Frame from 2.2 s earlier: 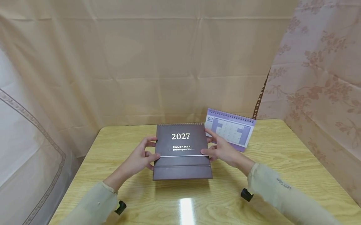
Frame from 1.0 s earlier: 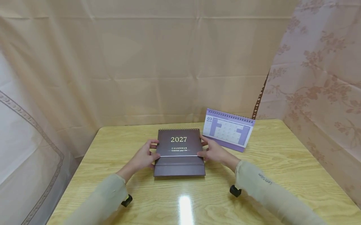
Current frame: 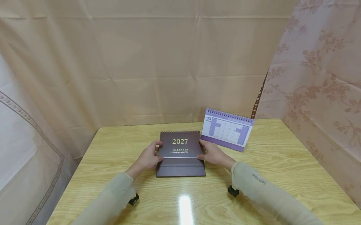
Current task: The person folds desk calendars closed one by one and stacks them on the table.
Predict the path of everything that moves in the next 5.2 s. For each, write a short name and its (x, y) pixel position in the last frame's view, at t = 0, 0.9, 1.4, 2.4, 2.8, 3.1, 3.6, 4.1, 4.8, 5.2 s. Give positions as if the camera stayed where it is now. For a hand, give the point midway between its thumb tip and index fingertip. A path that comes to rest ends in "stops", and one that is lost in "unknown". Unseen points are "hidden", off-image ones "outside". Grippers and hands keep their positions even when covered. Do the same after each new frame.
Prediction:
left hand: (164, 151) (163, 151) (167, 153) (168, 159) (168, 160) (169, 160) (168, 160) (168, 160) (174, 156) (183, 148)
right hand: (199, 148) (199, 150) (197, 152) (195, 156) (195, 157) (194, 157) (194, 157) (195, 157) (208, 150) (223, 149)

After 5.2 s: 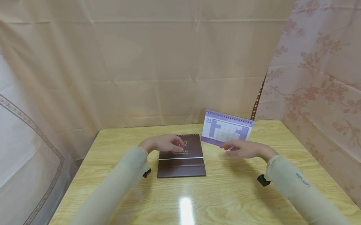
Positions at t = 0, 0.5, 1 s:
left hand: (184, 149) (193, 132) (202, 115)
right hand: (223, 150) (247, 137) (252, 127)

